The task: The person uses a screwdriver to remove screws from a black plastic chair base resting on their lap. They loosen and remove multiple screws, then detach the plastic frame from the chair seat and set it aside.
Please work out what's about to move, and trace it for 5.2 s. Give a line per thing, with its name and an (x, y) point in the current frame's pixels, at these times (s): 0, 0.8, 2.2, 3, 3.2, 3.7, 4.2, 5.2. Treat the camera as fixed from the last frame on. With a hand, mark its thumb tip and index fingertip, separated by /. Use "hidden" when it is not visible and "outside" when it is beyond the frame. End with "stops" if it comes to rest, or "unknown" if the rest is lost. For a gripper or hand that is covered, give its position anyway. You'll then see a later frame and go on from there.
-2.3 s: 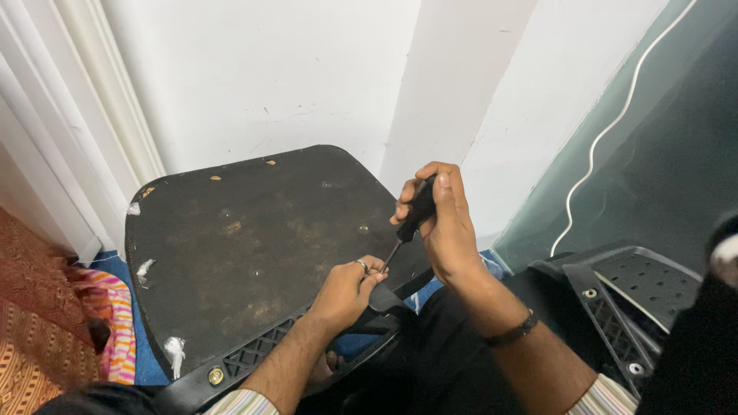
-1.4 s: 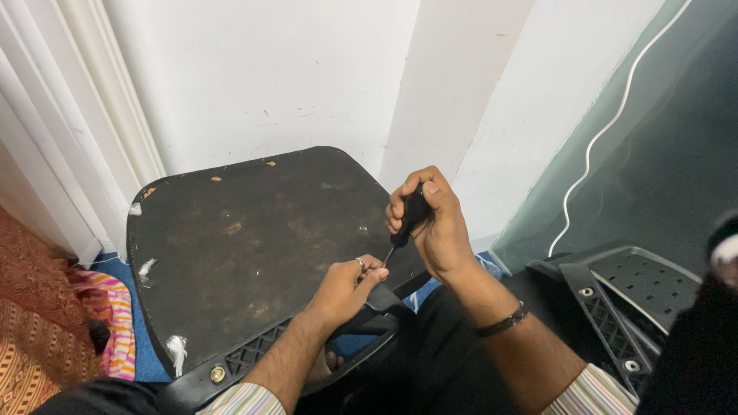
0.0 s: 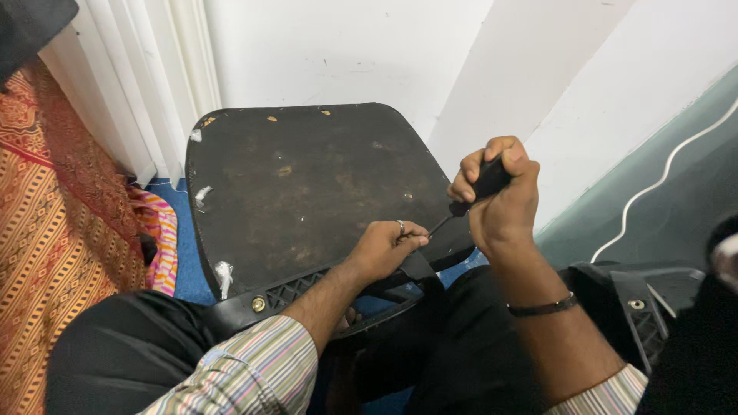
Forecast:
black-handled screwdriver: (461, 205) (456, 208) (452, 197) (460, 204) (461, 203) (460, 193) (463, 183) (470, 194)
left hand: (423, 240)/(425, 235) (422, 240)/(423, 235) (453, 215)/(444, 200) (452, 220)/(450, 203) (453, 220)/(451, 203) (454, 219)/(447, 203) (400, 280)/(393, 239) (419, 258)/(420, 244)
right hand: (508, 151)/(490, 156) (501, 152)/(483, 165) (492, 140)/(479, 154) (509, 148)/(493, 162) (509, 148)/(494, 160) (507, 128)/(492, 138) (510, 113)/(494, 125) (519, 130)/(502, 143)

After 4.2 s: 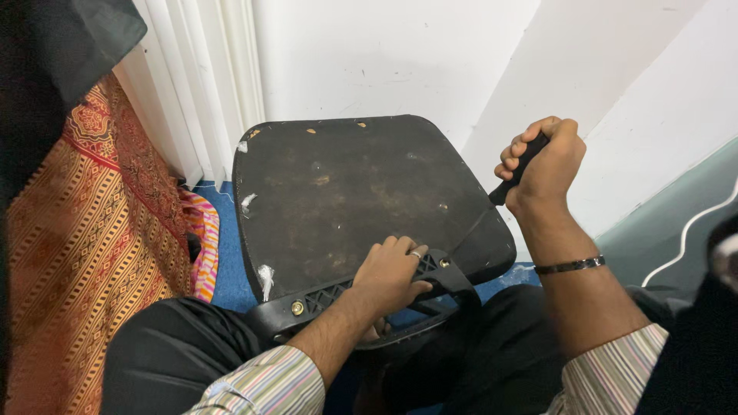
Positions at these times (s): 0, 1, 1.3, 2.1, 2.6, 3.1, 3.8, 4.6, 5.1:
black-handled screwdriver: (499, 195) (507, 207) (503, 207) (494, 207) (496, 214) (496, 211) (498, 207) (487, 193) (498, 198)
left hand: (429, 290)/(424, 248) (450, 269)/(451, 254) (451, 263)/(449, 261) (493, 227)/(489, 211) (498, 230)/(489, 219) (499, 229)/(492, 219) (502, 225)/(480, 217) (498, 211)/(492, 189) (509, 216)/(491, 198)
right hand: (552, 125)/(534, 138) (562, 144)/(544, 156) (554, 144)/(534, 154) (550, 151)/(546, 157) (550, 152)/(531, 162) (543, 155)/(530, 159) (547, 145)/(525, 158) (526, 148)/(519, 127) (519, 164)/(527, 133)

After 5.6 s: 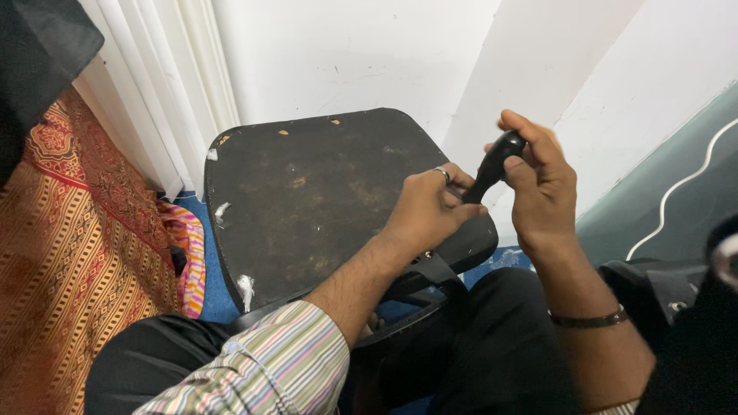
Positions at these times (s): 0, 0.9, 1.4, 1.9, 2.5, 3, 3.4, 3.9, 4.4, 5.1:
left hand: (485, 212)/(470, 189) (479, 219)/(473, 201) (468, 215)/(467, 206) (467, 220)/(462, 210) (467, 221)/(459, 208) (464, 214)/(466, 206) (462, 215)/(464, 206) (465, 219)/(466, 210) (465, 224)/(462, 215) (473, 218)/(468, 210)

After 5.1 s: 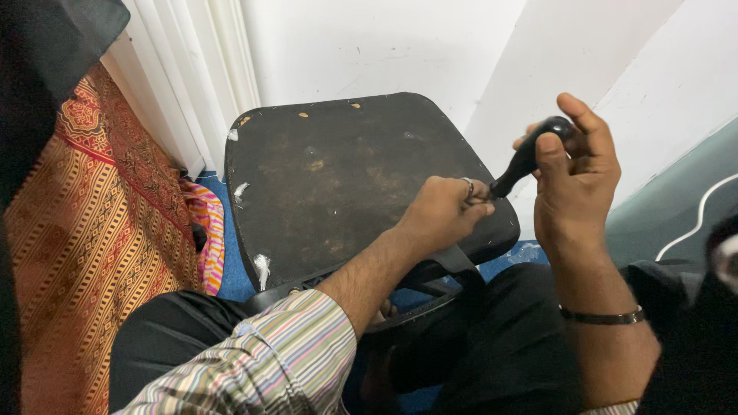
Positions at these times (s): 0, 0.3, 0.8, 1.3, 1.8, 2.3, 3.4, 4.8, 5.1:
black-handled screwdriver: (503, 186) (504, 184) (492, 178) (502, 181) (404, 148) (329, 174) stops
left hand: (494, 209)/(489, 201) (495, 211)/(489, 201) (485, 206)/(475, 199) (492, 202)/(487, 192) (402, 173)/(402, 172) (333, 195)/(342, 187) (329, 194)/(340, 190) stops
right hand: (543, 131)/(553, 104) (528, 137)/(554, 105) (525, 137)/(540, 96) (546, 135)/(557, 94) (445, 246)/(461, 248) (446, 242)/(448, 234) (448, 241)/(459, 237) (452, 243)/(443, 243) (452, 247)/(452, 243)

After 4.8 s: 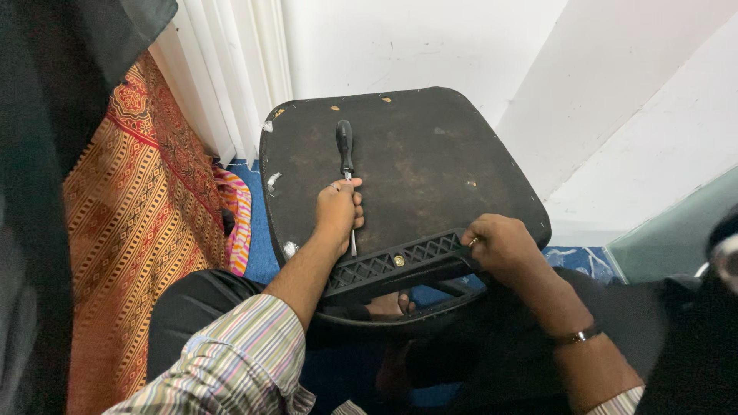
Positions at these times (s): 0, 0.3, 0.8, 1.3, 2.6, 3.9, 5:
black-handled screwdriver: (347, 167) (349, 166) (355, 165) (359, 167) (360, 169) (363, 172) (444, 163)
brass screw: (472, 242) (470, 239) (467, 234) (467, 236) (464, 236) (489, 203) hidden
left hand: (350, 186)/(360, 182) (351, 186)/(361, 182) (354, 185)/(363, 185) (357, 183)/(366, 187) (356, 186)/(365, 190) (359, 189)/(368, 192) (434, 186)/(453, 190)
right hand: (475, 238)/(465, 238) (474, 243)/(474, 239) (457, 242)/(464, 222) (472, 238)/(458, 229) (470, 235)/(468, 223) (513, 214)/(504, 209) (513, 202)/(552, 159)

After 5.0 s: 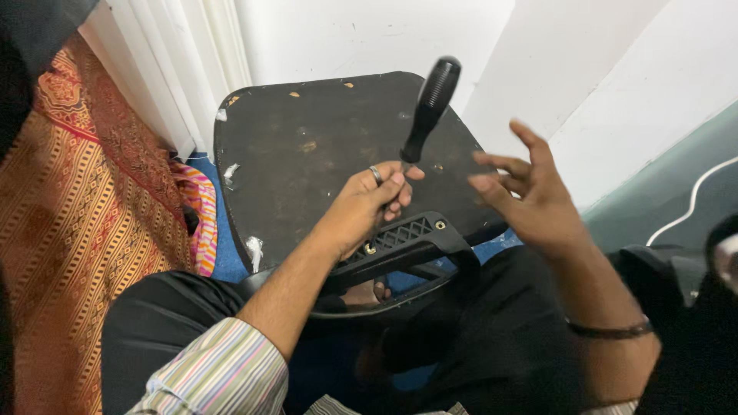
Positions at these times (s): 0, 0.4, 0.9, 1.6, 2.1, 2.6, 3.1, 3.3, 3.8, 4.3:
black-handled screwdriver: (412, 151) (412, 160) (403, 171) (408, 180) (405, 190) (407, 179) (406, 182) (408, 180) (402, 176) (405, 175)
left hand: (402, 175)/(422, 178) (387, 220)/(399, 213) (383, 226)/(390, 228) (384, 233)/(388, 228) (385, 235)/(387, 229) (388, 233)/(383, 229) (386, 237)/(387, 231) (386, 236)/(391, 227) (398, 210)/(391, 206) (405, 204)/(395, 194)
right hand: (481, 186)/(516, 142) (418, 127)/(445, 51) (412, 141)/(431, 70) (444, 102)/(424, 99) (454, 107)/(425, 113) (431, 106)/(432, 92) (448, 115)/(434, 100) (446, 107)/(429, 93) (417, 118)/(422, 89) (418, 121)/(427, 82)

